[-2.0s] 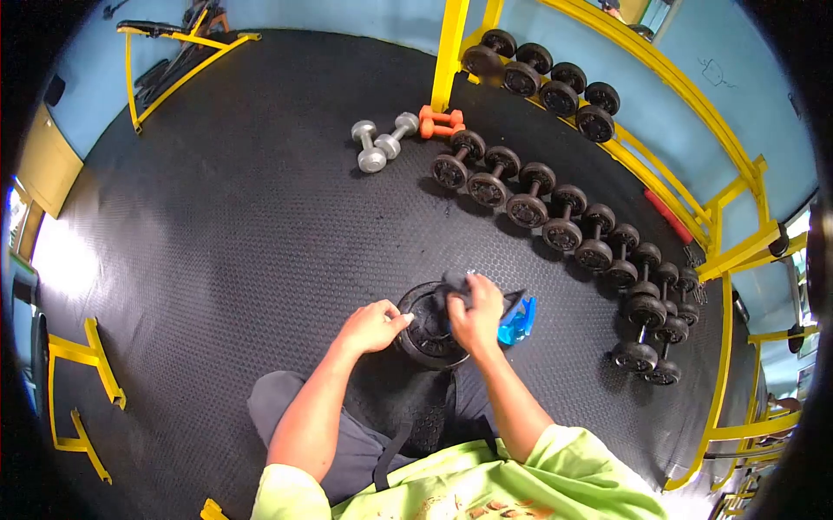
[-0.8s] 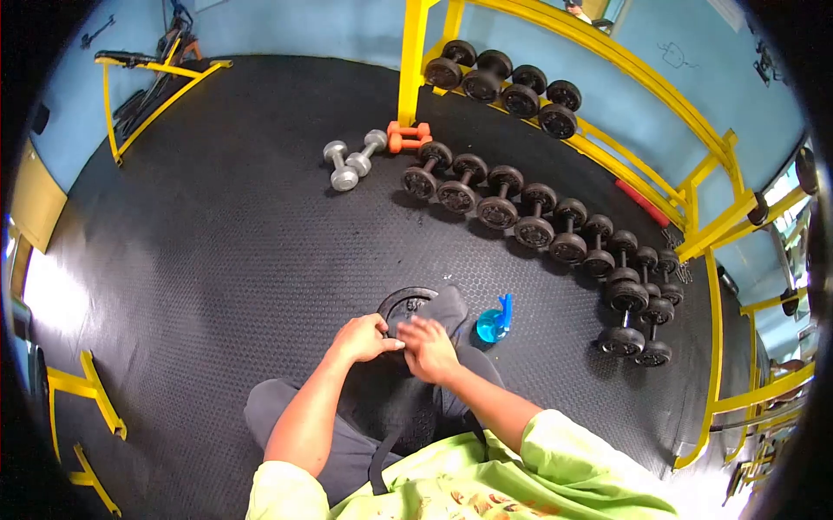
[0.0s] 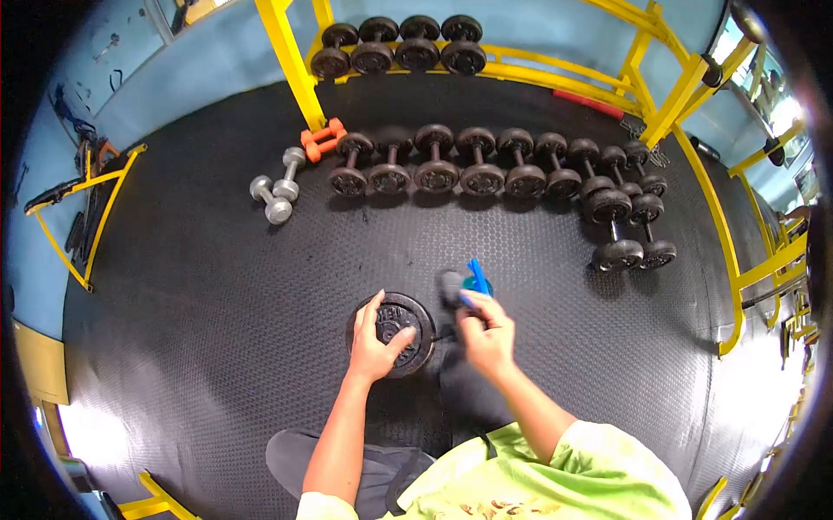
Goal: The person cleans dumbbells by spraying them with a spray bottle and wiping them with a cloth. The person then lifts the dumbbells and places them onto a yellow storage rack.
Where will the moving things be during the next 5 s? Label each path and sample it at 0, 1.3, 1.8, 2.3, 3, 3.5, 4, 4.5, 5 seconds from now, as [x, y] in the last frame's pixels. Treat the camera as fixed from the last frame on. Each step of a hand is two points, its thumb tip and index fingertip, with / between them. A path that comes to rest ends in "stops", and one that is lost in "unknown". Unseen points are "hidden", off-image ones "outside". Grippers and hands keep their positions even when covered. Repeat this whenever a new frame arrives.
large black dumbbell: [397, 335] [374, 320] [391, 344] [437, 388] [517, 225] [546, 88] [540, 111] [530, 62] [506, 57]
blue and gray cloth: [454, 294] [358, 314] [402, 357] [458, 415] [435, 132] outside outside stops
left hand: [409, 334]/[375, 295] [369, 322]/[344, 307] [404, 367]/[378, 348] [453, 435]/[442, 416] [484, 136]/[432, 138] outside outside stops
right hand: [462, 315]/[462, 299] [381, 304]/[396, 292] [412, 330]/[423, 344] [422, 394]/[428, 395] [495, 220]/[480, 223] [528, 85]/[527, 87] [528, 105]/[526, 108] [519, 62]/[521, 61] [497, 54]/[499, 56]

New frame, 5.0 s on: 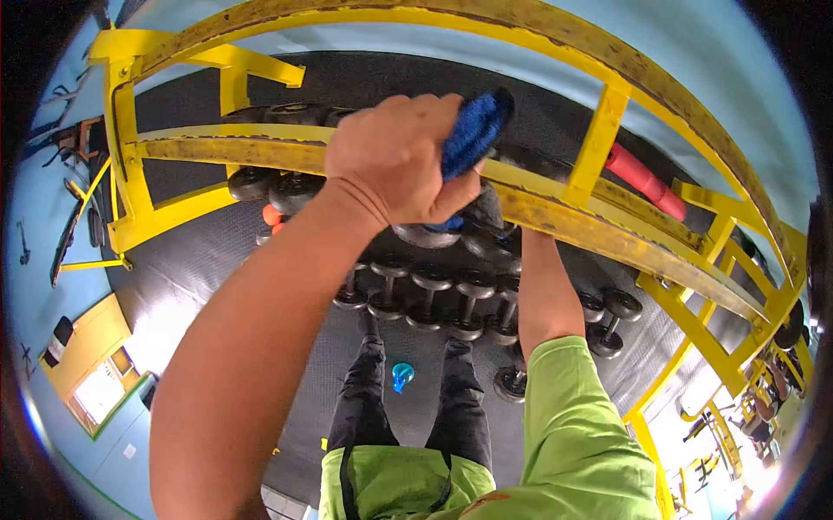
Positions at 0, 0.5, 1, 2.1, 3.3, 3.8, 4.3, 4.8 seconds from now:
large black dumbbell: [510, 214] [498, 232] [514, 203] [514, 203] hidden hidden hidden hidden
large black dumbbell: [514, 377] [514, 377] [514, 377] [514, 377] [517, 378] [446, 406] [455, 391] [455, 393]
blue and gray cloth: [471, 153] [461, 170] [430, 218] [421, 446] [457, 436] [442, 429] [446, 430] [422, 436]
left hand: [473, 165]/[451, 124] [469, 158]/[446, 114] [430, 126]/[464, 149] [428, 453]/[419, 445] [463, 441]/[453, 431] [447, 434]/[432, 422] [449, 438]/[444, 426] [443, 437]/[438, 420]
right hand: [509, 177]/[513, 176] [504, 165]/[509, 165] [531, 237]/[551, 230] [420, 457]/[427, 446] [504, 394]/[508, 386] [454, 416]/[460, 404] [468, 400]/[472, 377] [388, 401]/[405, 387]

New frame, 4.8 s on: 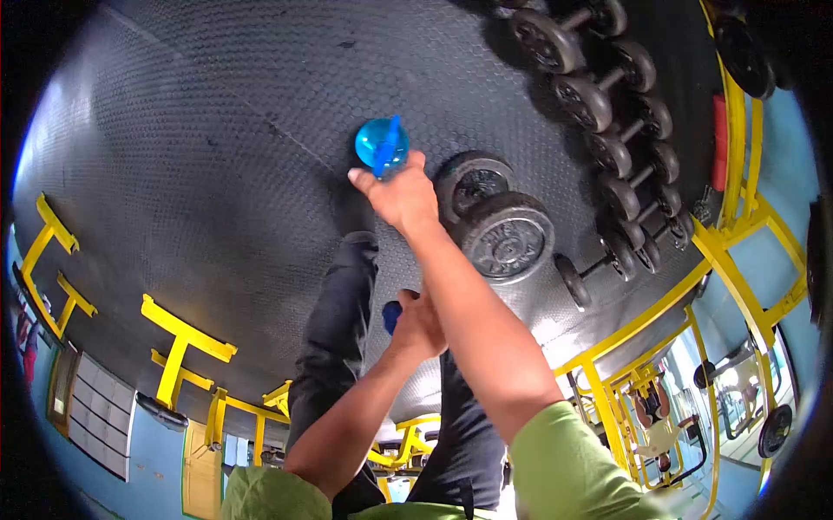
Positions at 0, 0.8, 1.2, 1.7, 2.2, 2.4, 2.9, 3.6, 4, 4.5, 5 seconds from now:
blue and gray cloth: [394, 315] [522, 357] [480, 360] [434, 361] [465, 352] [494, 332] [547, 310] [547, 332] [550, 254] [541, 250] [478, 259]
blue spray bottle: [383, 144] [463, 376] [491, 413] [472, 351] [508, 331] [540, 313] [559, 234] [563, 249] stops
left hand: [455, 325]/[450, 278] [450, 355]/[483, 346] [485, 402]/[496, 382] [438, 345]/[431, 338] [473, 347]/[462, 327] [499, 335]/[487, 307] [546, 317]/[550, 298] [559, 347]/[550, 313] [462, 308]/[455, 277] [521, 288]/[511, 249] [564, 290]/[557, 221]
right hand: [358, 177]/[417, 158] [505, 429]/[520, 409] [525, 451]/[549, 407] [488, 349]/[488, 329] [519, 332]/[529, 302] [544, 323]/[568, 296] [551, 237]/[580, 228] [544, 332]/[544, 315] [529, 221]/[563, 223] [501, 236]/[542, 223] [443, 283]/[441, 266]

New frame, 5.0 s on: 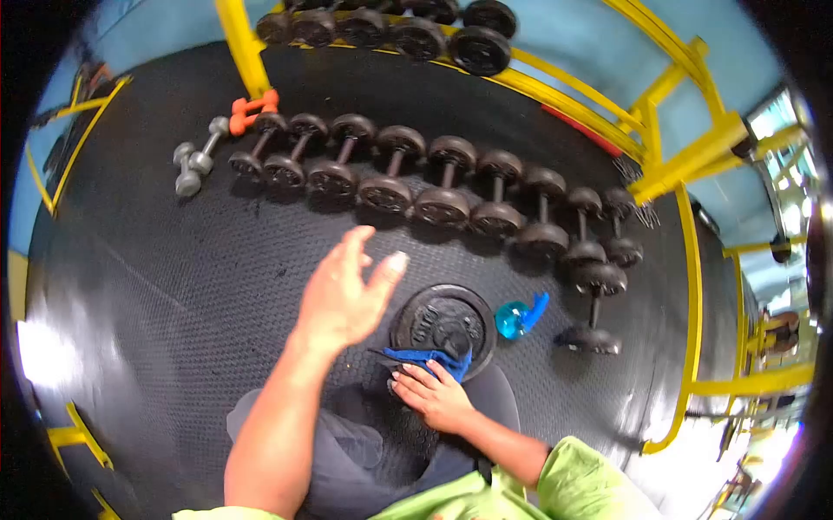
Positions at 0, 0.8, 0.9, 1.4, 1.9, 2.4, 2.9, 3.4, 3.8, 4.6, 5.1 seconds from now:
large black dumbbell: [442, 330] [442, 330] [442, 330] [442, 330] [442, 330] [442, 330] [442, 330] [442, 330] [442, 330] [445, 339] [444, 354]
blue and gray cloth: [429, 361] [491, 374] [482, 371] [486, 314] [467, 293] [472, 295] [444, 295] [429, 352] [435, 357] [505, 356] [443, 365]
left hand: [398, 262]/[365, 236] [413, 293]/[375, 266] [417, 313]/[379, 279] [420, 350]/[389, 304] [398, 384]/[357, 330] [400, 366]/[369, 329] [384, 357]/[350, 321] [384, 358]/[350, 320] [409, 355]/[371, 313] [494, 288]/[466, 289] [465, 352]/[454, 349]
right hand: [418, 403]/[396, 381] [490, 381]/[514, 362] [472, 376]/[485, 364] [484, 301]/[508, 290] [452, 281]/[456, 279] [466, 277]/[474, 280] [412, 293]/[420, 280] [405, 387]/[394, 370] [422, 397]/[412, 382] [514, 348]/[511, 340] [447, 374]/[433, 378]

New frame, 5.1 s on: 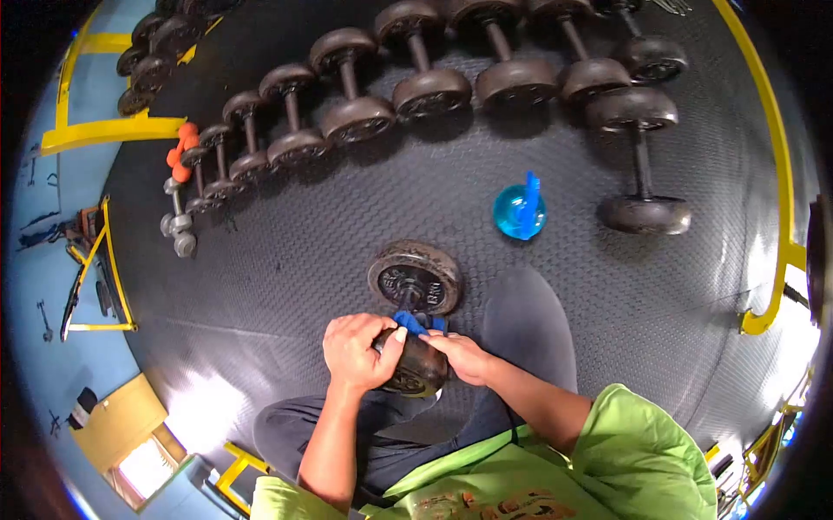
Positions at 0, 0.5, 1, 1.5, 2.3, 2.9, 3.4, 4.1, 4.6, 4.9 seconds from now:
large black dumbbell: [413, 312] [395, 317] [384, 322] [382, 322] [373, 333] [360, 325] [353, 333] [329, 350] [341, 346] [357, 342]
blue and gray cloth: [418, 324] [376, 336] [353, 331] [363, 323] [379, 311] [426, 311] [438, 295] [361, 271] [370, 258] [447, 329]
left hand: [401, 333]/[391, 330] [379, 370]/[330, 320] [365, 370]/[323, 321] [358, 362]/[335, 322] [360, 363]/[342, 336] [357, 344]/[341, 328] [355, 354]/[340, 337] [357, 362]/[341, 341] [354, 372]/[339, 357] [349, 372]/[335, 355]
right hand: [422, 336]/[411, 342] [371, 325]/[362, 340] [360, 336]/[360, 344] [379, 348]/[372, 354] [416, 336]/[396, 324] [418, 342]/[413, 330] [451, 337]/[440, 327] [378, 304]/[384, 300] [375, 287]/[367, 262] [457, 321]/[449, 315]

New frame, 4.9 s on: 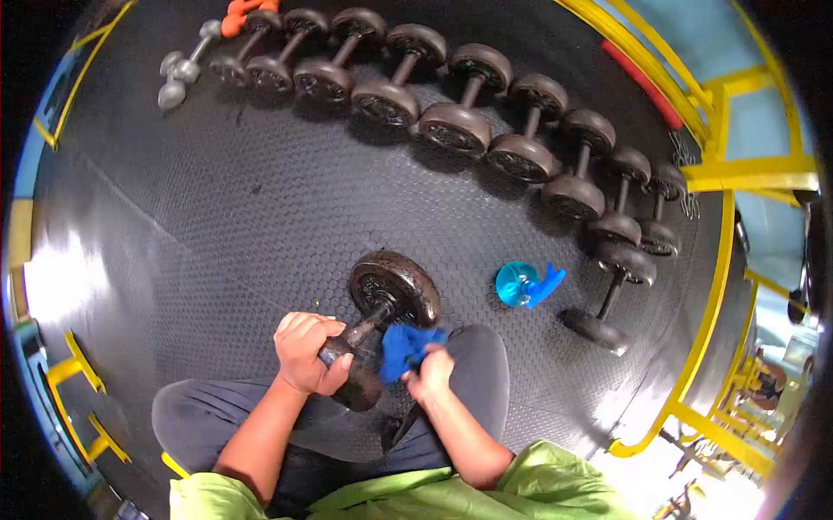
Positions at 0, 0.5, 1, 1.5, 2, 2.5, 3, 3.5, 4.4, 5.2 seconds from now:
large black dumbbell: [368, 326] [377, 331] [410, 301] [393, 312] [409, 319] stops
blue and gray cloth: [409, 350] [353, 311] [393, 324] [438, 338] [485, 350] [460, 288] [464, 316] [458, 338] [267, 343] [393, 414]
blue spray bottle: [525, 285] [525, 285] [525, 285] [525, 285] [525, 285] [525, 285] [525, 285] [524, 287] [479, 416] [496, 296]
left hand: [353, 356]/[339, 329] [350, 361]/[334, 336] [334, 314]/[342, 311] [362, 289]/[360, 280] [386, 314]/[355, 261] [446, 376]/[421, 333] [443, 384]/[453, 325] [425, 376]/[438, 347] [231, 332]/[234, 301] [374, 420]/[346, 387]
right hand: [424, 347]/[415, 337] [374, 320]/[349, 300] [416, 304]/[409, 289] [410, 300]/[401, 288] [492, 354]/[498, 329] [449, 300]/[468, 262] [435, 355]/[456, 322] [508, 292]/[558, 266] [455, 420]/[452, 388] [486, 294]/[532, 277]

